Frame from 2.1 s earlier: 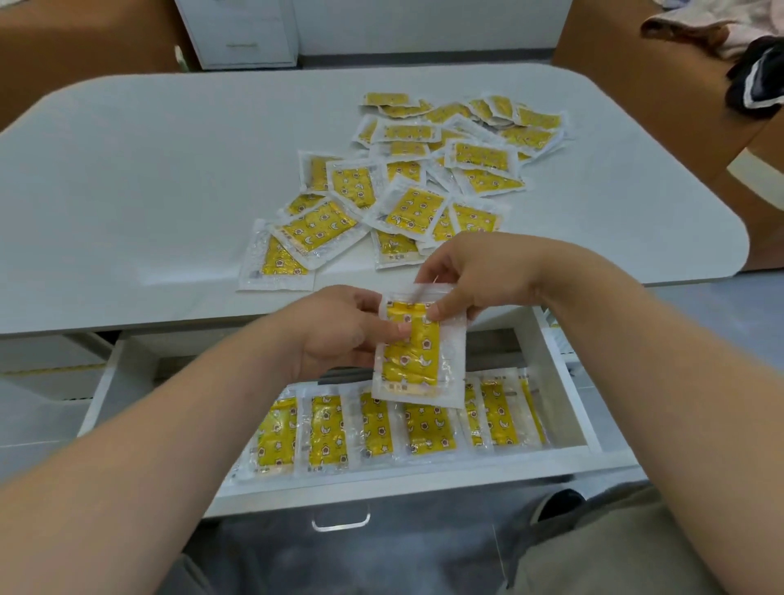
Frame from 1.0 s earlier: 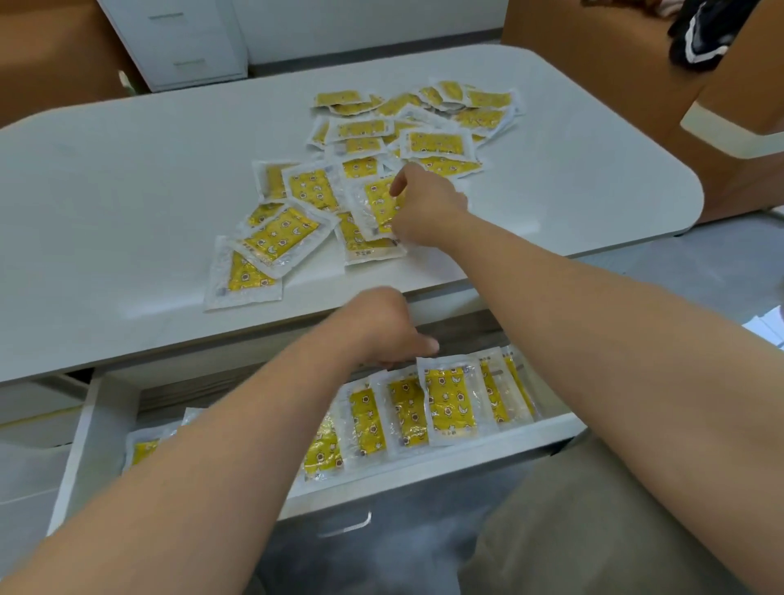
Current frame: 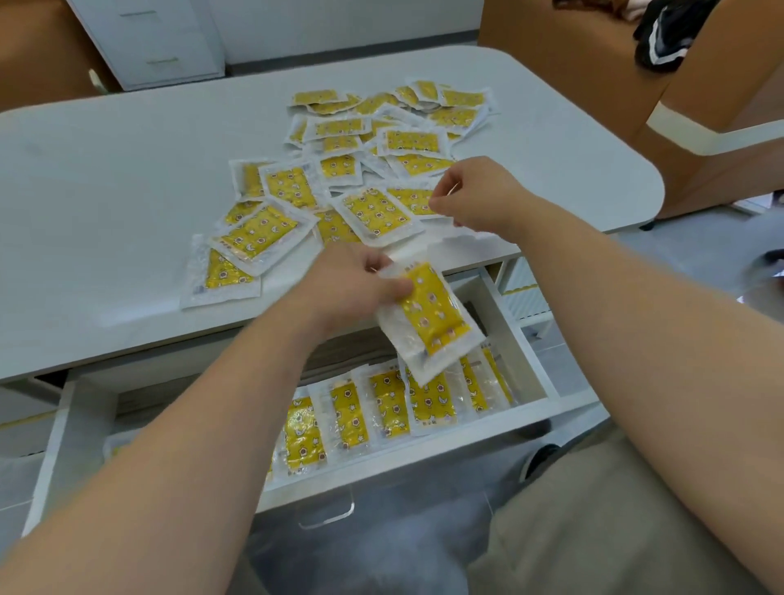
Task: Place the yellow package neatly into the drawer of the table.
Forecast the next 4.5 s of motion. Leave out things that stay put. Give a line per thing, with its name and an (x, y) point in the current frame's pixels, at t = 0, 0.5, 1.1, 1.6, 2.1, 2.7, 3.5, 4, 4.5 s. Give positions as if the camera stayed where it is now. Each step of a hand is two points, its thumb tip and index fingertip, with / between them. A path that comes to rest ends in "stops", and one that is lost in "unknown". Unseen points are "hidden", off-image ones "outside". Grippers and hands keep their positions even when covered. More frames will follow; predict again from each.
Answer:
yellow packet with white border: (430, 309) (464, 381) (454, 391) stops
yellow packet with white border: (414, 200) (415, 201) (435, 218) (439, 212) (448, 229) (427, 261) (467, 355) (482, 364) (486, 380)
yellow packet with white border: (376, 212) (376, 212) (376, 212) (376, 212) (376, 212) (376, 212) (376, 212) (376, 212) (395, 213)
left hand: (415, 284)/(402, 282) (452, 360)/(437, 339) (406, 267)/(411, 273) (415, 259)/(416, 250) (420, 276)/(423, 281) (450, 283)/(451, 289) (473, 380)/(468, 391) (459, 363)/(452, 376) (458, 397)/(493, 396)
right hand: (434, 204)/(437, 205) (400, 217)/(408, 179) (432, 247)/(440, 211) (440, 241)/(465, 195) (451, 256)/(473, 218) (424, 241)/(461, 262) (425, 209)/(456, 235) (418, 216)/(436, 197) (387, 222)/(405, 230)

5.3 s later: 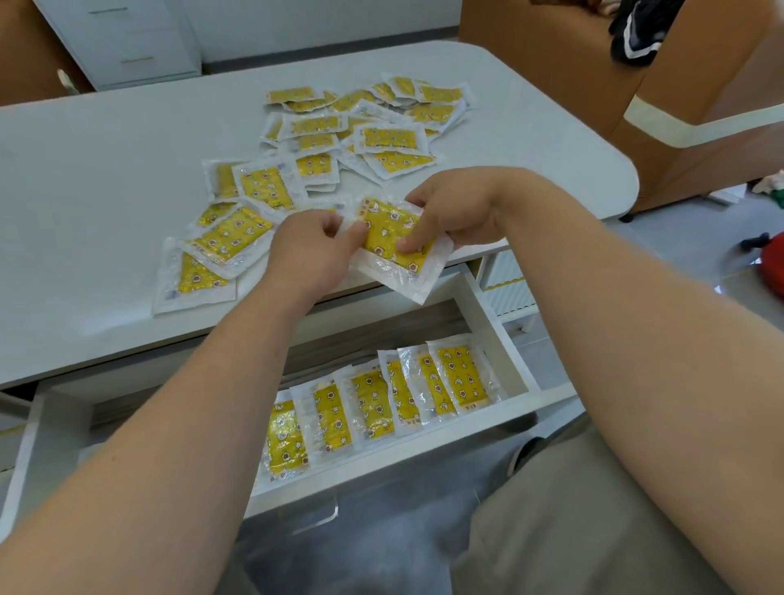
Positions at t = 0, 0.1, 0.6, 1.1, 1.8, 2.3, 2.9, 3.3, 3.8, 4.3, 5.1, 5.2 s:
yellow packet with white border: (396, 238) (416, 254) (470, 370) stops
yellow packet with white border: (319, 228) (319, 228) (319, 228) (319, 228) (317, 256) (283, 287) (129, 461) (137, 491) (113, 507) stops
yellow packet with white border: (196, 275) (196, 275) (196, 275) (196, 275) (196, 275) (196, 275) (196, 275) (196, 275) (198, 290) (157, 374) (109, 500) (103, 503)
yellow packet with white border: (233, 233) (233, 233) (233, 233) (233, 233) (233, 233) (233, 233) (233, 233) (233, 233) (222, 251) (200, 295) (210, 298) (211, 317)
left hand: (367, 222)/(357, 237) (384, 237)/(376, 255) (447, 346)/(445, 347) (331, 277)/(334, 287) (279, 267)/(272, 256) (275, 294)/(269, 304) (152, 439)/(152, 427) (152, 475)/(118, 471) (145, 332)/(149, 381) (152, 376)/(165, 375) (68, 484)/(79, 474) (86, 498)/(78, 476)
right hand: (404, 256)/(402, 234) (411, 255)/(415, 250) (424, 241)/(448, 257) (339, 208)/(373, 207) (328, 268)/(344, 230) (299, 283)/(302, 256) (200, 406)/(185, 398) (205, 308)/(196, 274) (247, 325)/(222, 317) (156, 412)/(162, 395) (213, 343)/(214, 269) (227, 342)/(212, 290)

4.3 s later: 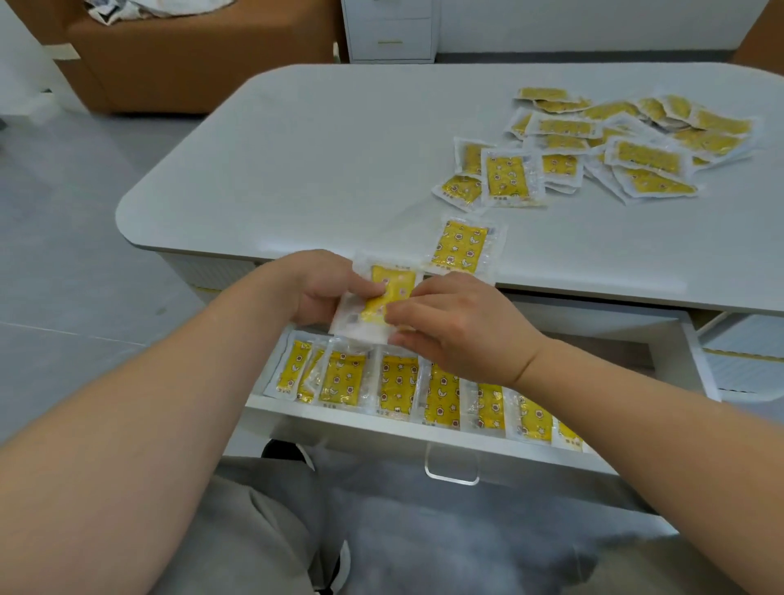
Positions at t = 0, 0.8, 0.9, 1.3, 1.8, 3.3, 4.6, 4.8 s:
yellow packet with white border: (385, 297) (302, 375) (301, 374) (330, 368) stops
yellow packet with white border: (461, 247) (454, 252) (449, 268) (389, 336) (403, 382) (411, 387) stops
yellow packet with white border: (507, 175) (507, 175) (507, 175) (507, 175) (507, 175) (546, 251) (534, 289) (511, 353)
yellow packet with white border: (461, 189) (461, 189) (461, 189) (461, 189) (461, 189) (471, 187) (457, 281) (434, 327)
left hand: (385, 297)/(388, 300) (290, 350)/(293, 346) (299, 365)/(295, 347) (383, 321)/(387, 325) (394, 381)/(389, 371) (492, 223)/(480, 187) (477, 274)/(460, 277) (455, 325)/(447, 315)
right hand: (396, 324)/(398, 314) (437, 290)/(452, 230) (445, 294)/(446, 247) (398, 362)/(396, 341) (448, 288)/(452, 297) (541, 287)/(575, 264) (542, 304)/(537, 244) (520, 348)/(515, 319)

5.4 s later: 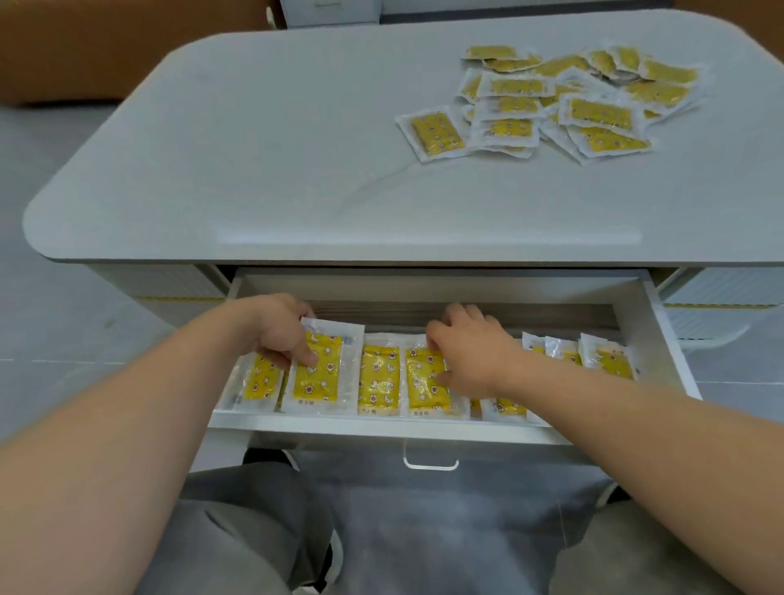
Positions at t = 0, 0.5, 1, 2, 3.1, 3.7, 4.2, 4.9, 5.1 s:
yellow packet with white border: (320, 366) (331, 375) (358, 368) stops
yellow packet with white border: (436, 134) (436, 134) (436, 134) (443, 169) (461, 260) (505, 365) (503, 378) stops
yellow packet with white border: (511, 128) (511, 128) (511, 128) (512, 148) (513, 233) (603, 329) (584, 360) (574, 377) (574, 377)
left hand: (313, 367)/(317, 338) (353, 351)/(321, 329) (422, 170)/(402, 170) (448, 189)/(414, 135) (466, 235)/(431, 195) (509, 339)/(504, 324) (497, 352)/(491, 326) (531, 308)/(525, 292) (535, 237)/(532, 236)
right hand: (440, 376)/(436, 343) (412, 299)/(436, 310) (524, 179)/(536, 159) (538, 148)/(535, 158) (503, 241)/(515, 214) (601, 319)/(581, 293) (601, 344)/(567, 319) (594, 321)/(576, 325) (601, 263)/(586, 282)

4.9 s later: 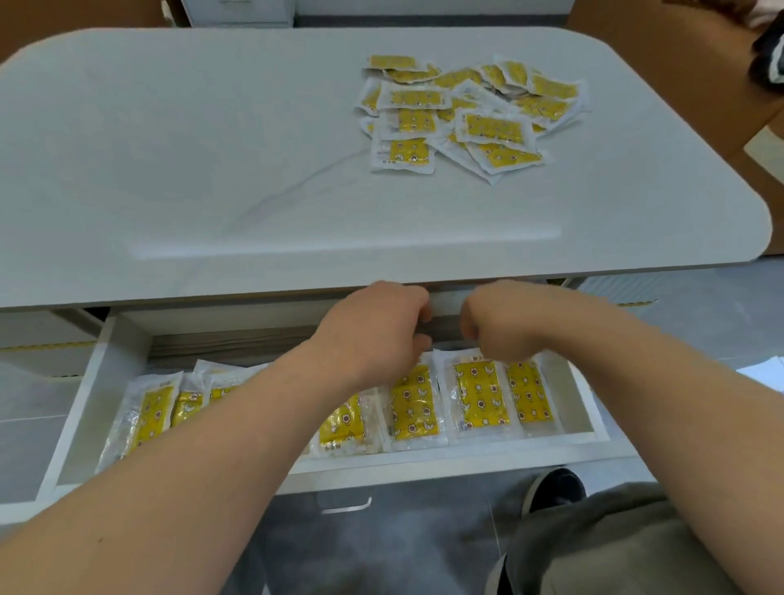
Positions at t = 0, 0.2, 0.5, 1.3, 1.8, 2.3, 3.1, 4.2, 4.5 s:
yellow packet with white border: (408, 151) (408, 151) (408, 151) (383, 198) (366, 240) (369, 247) (378, 347) (404, 365) (402, 370)
yellow packet with white border: (507, 156) (507, 156) (507, 156) (497, 171) (456, 219) (460, 217) (447, 265) (526, 389) (526, 390)
yellow packet with white border: hidden hidden hidden (399, 170) (373, 201) stops
left hand: (430, 331)/(425, 313) (424, 260)/(422, 258) (439, 200)/(409, 166) (417, 244)/(396, 232) (370, 249)/(365, 237) (379, 270)/(361, 199) (377, 327)/(382, 324) (410, 344)/(415, 323) (406, 348)/(411, 329)
right hand: (492, 337)/(479, 340) (491, 282)/(478, 302) (505, 198)/(509, 180) (470, 194)/(494, 186) (450, 210)/(470, 192) (458, 235)/(483, 192) (450, 239)/(452, 207) (522, 371)/(503, 361) (519, 375)/(505, 350)

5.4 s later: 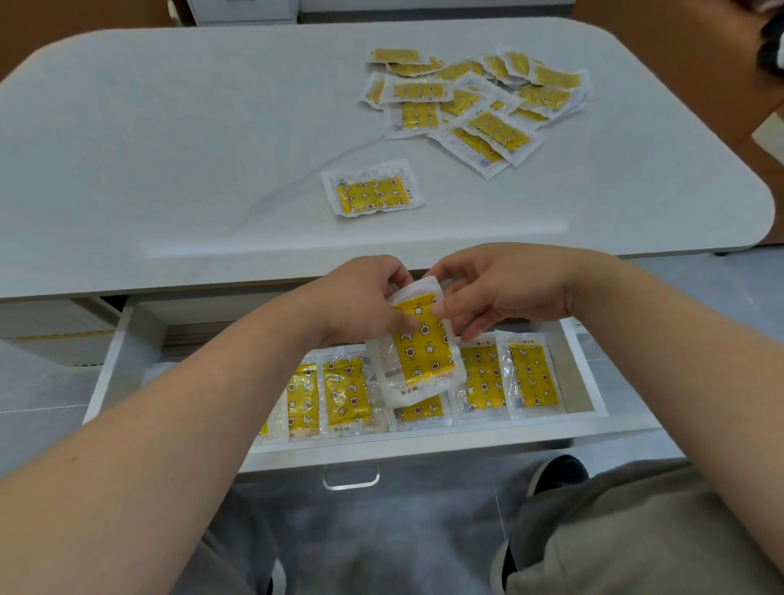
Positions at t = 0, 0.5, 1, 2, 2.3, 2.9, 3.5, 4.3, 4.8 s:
yellow packet with white border: (420, 340) (491, 366) (486, 378) stops
yellow packet with white border: (372, 193) (372, 193) (372, 193) (379, 230) (365, 238) (357, 280) (313, 326) (189, 406) (184, 407)
yellow packet with white border: (473, 146) (473, 146) (473, 146) (465, 166) (439, 184) (428, 223) (391, 245) (277, 367) (289, 397)
left hand: (426, 324)/(418, 295) (420, 301)/(409, 294) (406, 265)/(405, 259) (366, 236)/(358, 231) (367, 243)/(344, 244) (355, 284)/(349, 235) (322, 312)/(315, 312) (186, 391)/(207, 354) (186, 396)/(188, 348)
right hand: (437, 318)/(421, 300) (496, 353)/(478, 334) (492, 361)/(496, 348) (444, 194)/(467, 185) (440, 201)/(453, 204) (423, 241)/(441, 186) (392, 267)/(389, 186) (295, 358)/(271, 315) (300, 384)/(290, 352)

